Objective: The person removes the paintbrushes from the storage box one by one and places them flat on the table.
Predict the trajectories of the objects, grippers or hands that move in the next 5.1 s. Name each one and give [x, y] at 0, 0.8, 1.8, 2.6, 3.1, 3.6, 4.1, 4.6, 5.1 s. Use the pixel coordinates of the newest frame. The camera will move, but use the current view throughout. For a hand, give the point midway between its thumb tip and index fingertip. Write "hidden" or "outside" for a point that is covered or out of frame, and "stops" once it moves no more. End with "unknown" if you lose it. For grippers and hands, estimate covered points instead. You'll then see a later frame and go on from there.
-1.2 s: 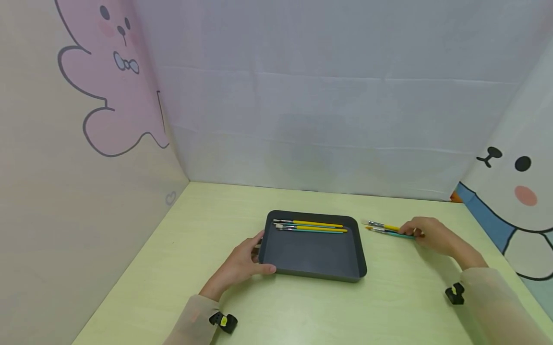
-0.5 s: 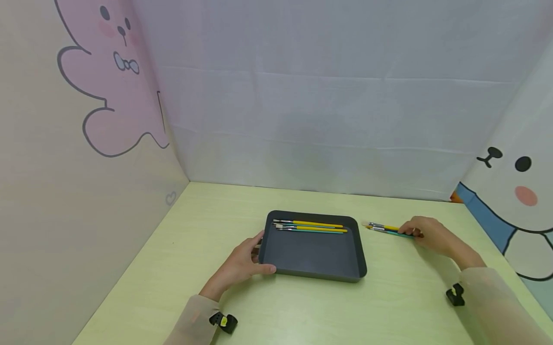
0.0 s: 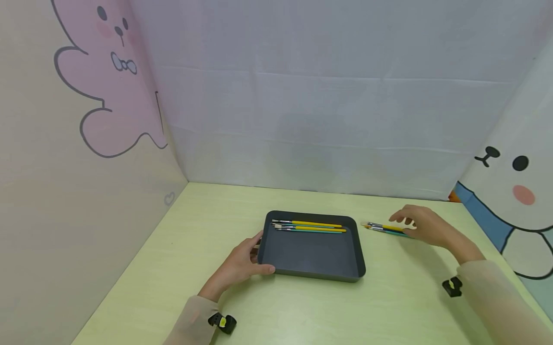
thin teal paintbrush: [311, 231] [311, 231] [311, 231] [311, 232] [311, 236] [313, 238] [312, 238] [322, 224] [348, 217]
right hand: [394, 226] [349, 214] [307, 229] [306, 237] [306, 240] [309, 237] [310, 236] [318, 223] [349, 217]

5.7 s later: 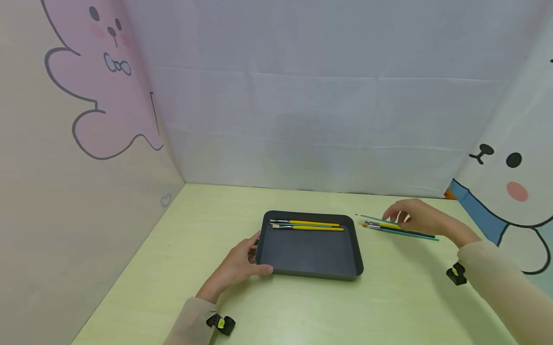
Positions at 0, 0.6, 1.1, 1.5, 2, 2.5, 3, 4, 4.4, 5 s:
thin teal paintbrush: [391, 222] [400, 231] [401, 234] stops
right hand: [388, 224] [397, 231] [397, 234] [397, 234] [398, 235] [396, 230] [371, 219] [315, 226] [308, 229] [306, 235]

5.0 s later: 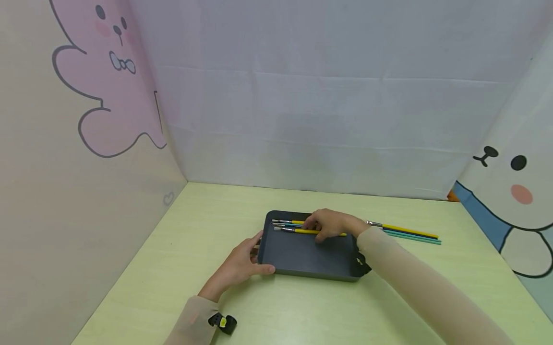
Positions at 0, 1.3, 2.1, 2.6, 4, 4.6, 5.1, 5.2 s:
yellow paintbrush with white bristles: [310, 232] [313, 227] [361, 214] [391, 224] [403, 238] stops
right hand: [308, 235] [314, 227] [360, 215] [388, 226] [401, 239] [402, 238] [388, 227] [383, 224]

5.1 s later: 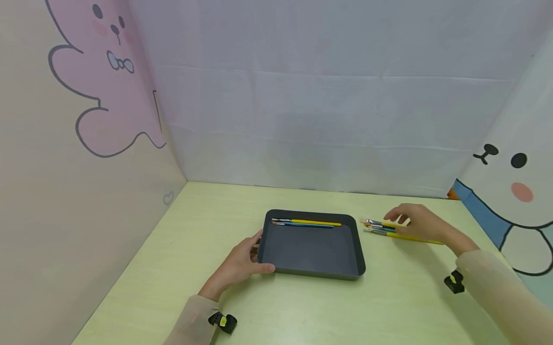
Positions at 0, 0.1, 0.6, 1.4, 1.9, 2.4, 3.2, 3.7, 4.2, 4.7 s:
thin black paintbrush: [307, 226] [307, 226] [307, 226] [307, 226] [307, 226] [306, 230] [307, 237] [308, 238] [317, 223] [352, 216]
right hand: [388, 225] [382, 222] [347, 216] [303, 225] [296, 229] [297, 234] [301, 235] [303, 236] [315, 224] [351, 216]

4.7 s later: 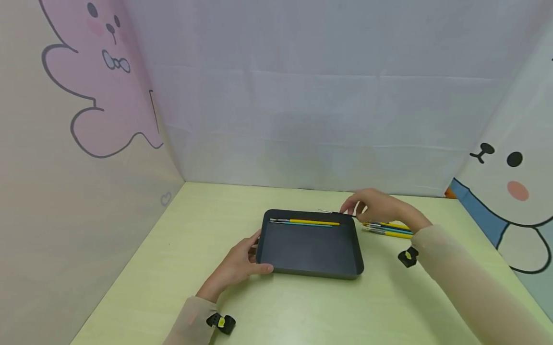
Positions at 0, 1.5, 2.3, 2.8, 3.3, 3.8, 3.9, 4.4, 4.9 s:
thin black paintbrush: [351, 216] [400, 238] stops
right hand: [349, 216] [395, 239] [397, 238] [374, 222] [328, 217] [302, 223] [299, 224] [297, 228] [297, 230]

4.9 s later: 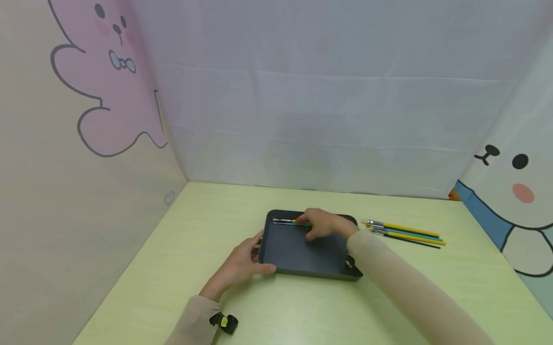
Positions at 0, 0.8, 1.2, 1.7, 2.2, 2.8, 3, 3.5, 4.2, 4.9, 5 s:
fine-tipped teal paintbrush: [305, 225] [307, 232] [308, 234] [308, 231] [320, 220] [361, 222] [371, 223] [394, 232] [404, 241] stops
right hand: [299, 231] [303, 234] [304, 233] [305, 230] [320, 220] [359, 222] [371, 225] [394, 234] [403, 241] stops

